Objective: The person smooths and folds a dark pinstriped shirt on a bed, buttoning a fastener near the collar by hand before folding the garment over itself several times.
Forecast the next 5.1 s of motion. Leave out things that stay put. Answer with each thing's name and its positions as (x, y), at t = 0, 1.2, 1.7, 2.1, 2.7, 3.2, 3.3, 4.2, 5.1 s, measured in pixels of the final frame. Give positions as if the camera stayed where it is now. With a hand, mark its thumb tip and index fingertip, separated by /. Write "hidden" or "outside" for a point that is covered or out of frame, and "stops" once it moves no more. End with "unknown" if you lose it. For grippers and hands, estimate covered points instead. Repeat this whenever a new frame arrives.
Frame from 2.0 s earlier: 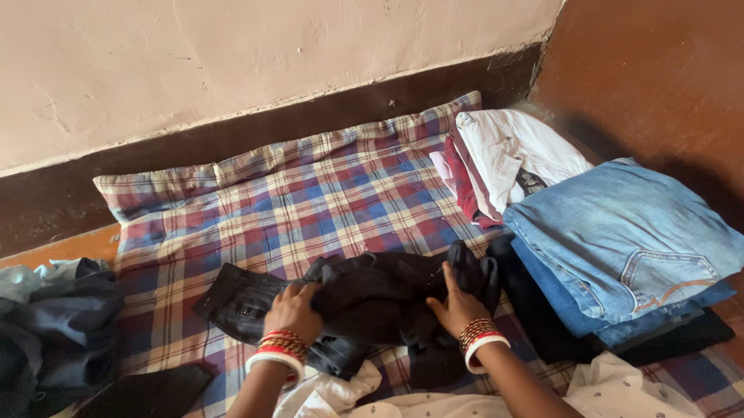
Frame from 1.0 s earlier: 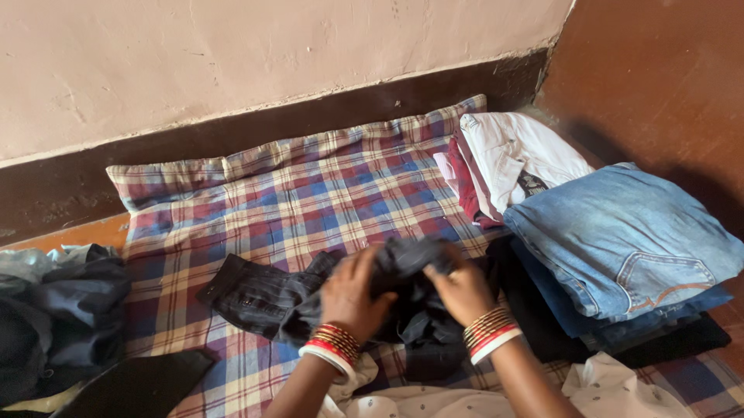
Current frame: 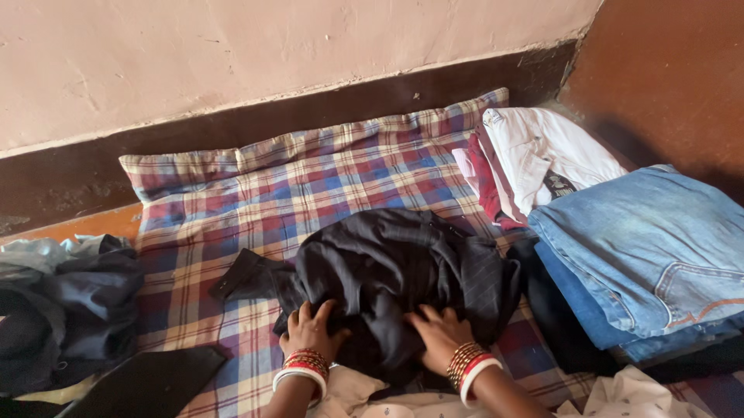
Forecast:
dark pinstriped shirt: (389, 284) (383, 327) (401, 345) (408, 338) (415, 346) (408, 342) (408, 342) (404, 346) (405, 347)
left hand: (345, 335)/(331, 303) (334, 339)/(328, 339) (413, 309)/(411, 289) (428, 258)/(421, 250) (419, 294)/(413, 286) (402, 291)/(404, 294) (398, 289)/(401, 292) (405, 294)/(407, 294) (405, 292)/(407, 295)
right hand: (427, 353)/(412, 316) (445, 341)/(445, 341) (430, 302)/(432, 288) (433, 261)/(431, 249) (431, 283)/(424, 277) (442, 265)/(443, 258) (435, 269)/(436, 266) (414, 298)/(420, 297) (414, 302)/(421, 300)

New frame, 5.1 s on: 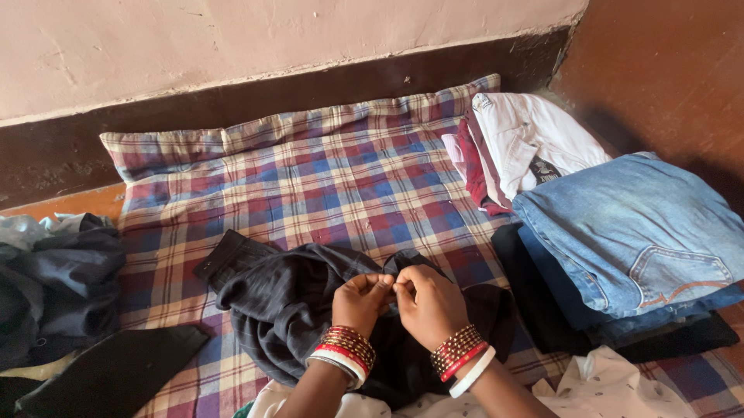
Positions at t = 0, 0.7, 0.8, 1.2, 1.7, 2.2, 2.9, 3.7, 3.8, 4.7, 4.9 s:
dark pinstriped shirt: (386, 331) (391, 334) (396, 336) (394, 336) (402, 336) (395, 324) (402, 332) (388, 330) stops
left hand: (388, 277)/(390, 280) (398, 280)/(402, 285) (399, 284)/(397, 285) (386, 282)/(384, 278) (395, 287)/(396, 284) (387, 283)/(380, 263) (415, 287)/(409, 273) (391, 272)/(393, 273) stops
right hand: (396, 286)/(402, 284) (407, 279)/(407, 280) (408, 279)/(407, 282) (401, 287)/(402, 282) (408, 285)/(403, 267) (448, 246)/(443, 239) (453, 241)/(442, 239) (405, 274)/(405, 275) (391, 287)/(399, 274) (399, 284)/(400, 280) (403, 282)/(405, 281)

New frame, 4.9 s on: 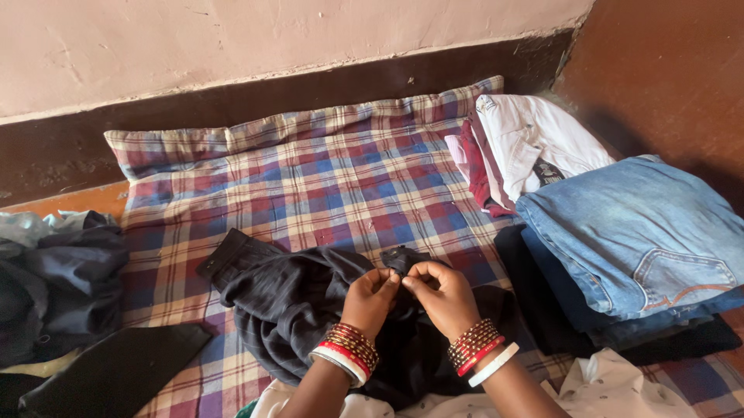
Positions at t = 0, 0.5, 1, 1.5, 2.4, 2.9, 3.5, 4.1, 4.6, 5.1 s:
dark pinstriped shirt: (393, 331) (399, 336) (400, 331) (373, 321) (357, 275) (379, 287) (381, 298) (377, 291) stops
left hand: (397, 276)/(400, 278) (398, 279)/(392, 278) (394, 276)/(395, 271) (319, 304)/(314, 295) (362, 328)/(336, 330) (387, 297)/(386, 271) (367, 288)/(362, 287) (399, 290)/(391, 293) (390, 293)/(391, 293) (394, 297)/(392, 296)
right hand: (407, 282)/(409, 282) (411, 281)/(414, 282) (430, 271)/(422, 256) (435, 303)/(456, 299) (438, 307)/(427, 298) (404, 307)/(409, 281) (399, 283)/(414, 285) (409, 297)/(407, 299) (417, 297)/(411, 297) (401, 296)/(403, 297)

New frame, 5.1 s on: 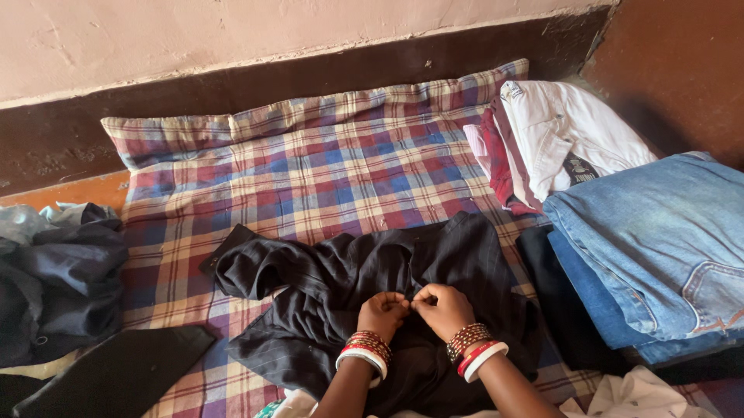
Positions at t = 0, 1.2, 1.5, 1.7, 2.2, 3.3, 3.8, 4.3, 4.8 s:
dark pinstriped shirt: (389, 296) (390, 308) (375, 269) (379, 256) (379, 241) (392, 284) stops
left hand: (407, 302)/(405, 300) (334, 297)/(320, 288) (291, 220)/(273, 210) (361, 249)/(341, 229) (314, 248)/(314, 250) (399, 292)/(400, 287) (416, 293)/(402, 293) (403, 290)/(403, 295) (409, 298)/(409, 299)
right hand: (415, 303)/(418, 303) (465, 291)/(475, 280) (482, 235)/(500, 202) (431, 272)/(429, 251) (459, 261)/(456, 251) (409, 294)/(421, 289) (422, 295)/(419, 298) (429, 292)/(424, 294) (418, 295)/(420, 296)

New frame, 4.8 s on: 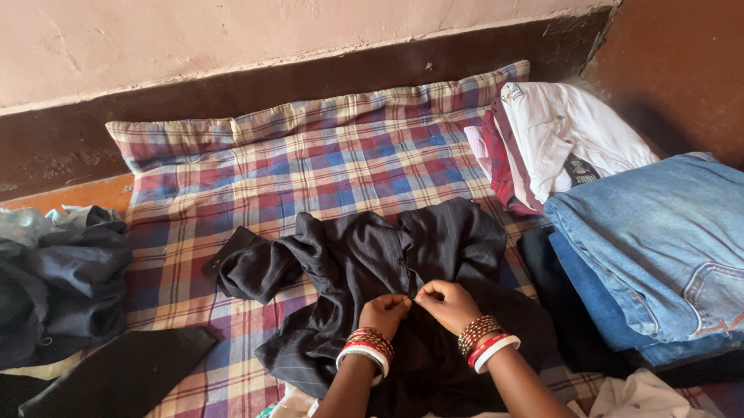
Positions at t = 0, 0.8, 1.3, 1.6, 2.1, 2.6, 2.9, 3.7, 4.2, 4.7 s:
dark pinstriped shirt: (393, 290) (393, 290) (396, 302) (395, 302) (375, 239) (383, 241) (390, 263) (396, 280) (390, 257) (390, 273)
left hand: (409, 301)/(410, 301) (408, 304)/(406, 305) (345, 277)/(321, 271) (334, 278)/(317, 284) (370, 328)/(345, 273) (372, 269)/(369, 264) (378, 290)/(376, 285) (322, 253)/(324, 252) (398, 316)/(369, 291) (334, 273)/(343, 270)
right hand: (419, 298)/(421, 299) (415, 304)/(416, 304) (478, 274)/(486, 265) (474, 271)/(478, 279) (420, 308)/(415, 287) (415, 294)/(409, 286) (434, 296)/(440, 294) (485, 249)/(482, 255) (432, 309)/(436, 310) (436, 278)/(422, 275)

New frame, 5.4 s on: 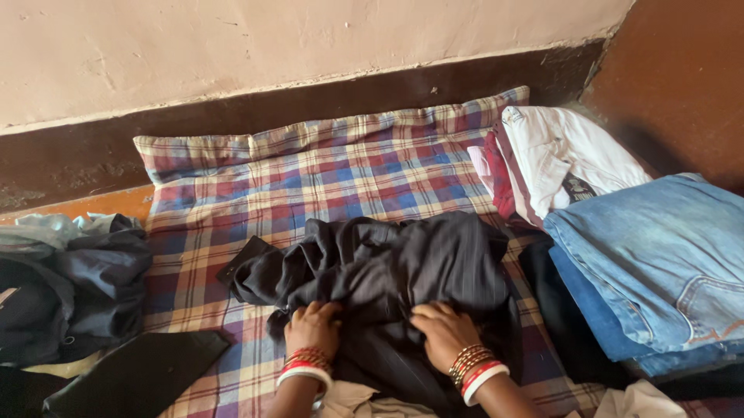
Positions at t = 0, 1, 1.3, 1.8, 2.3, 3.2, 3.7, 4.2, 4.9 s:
dark pinstriped shirt: (389, 290) (395, 295) (400, 299) (399, 300) (396, 300) (396, 299) (397, 298) (396, 308) (391, 265)
left hand: (337, 323)/(338, 307) (407, 316)/(401, 310) (394, 303)/(390, 304) (397, 309)/(396, 310) (394, 311)/(394, 309) (396, 312)/(394, 311) (396, 313)/(397, 314) (343, 288)/(310, 276) (324, 237)/(280, 225)
right hand: (432, 335)/(411, 318) (407, 309)/(412, 315) (415, 307)/(411, 306) (416, 303)/(414, 301) (404, 307)/(405, 306) (407, 311)/(407, 314) (404, 314)/(403, 313) (456, 276)/(488, 245) (450, 231)/(454, 220)

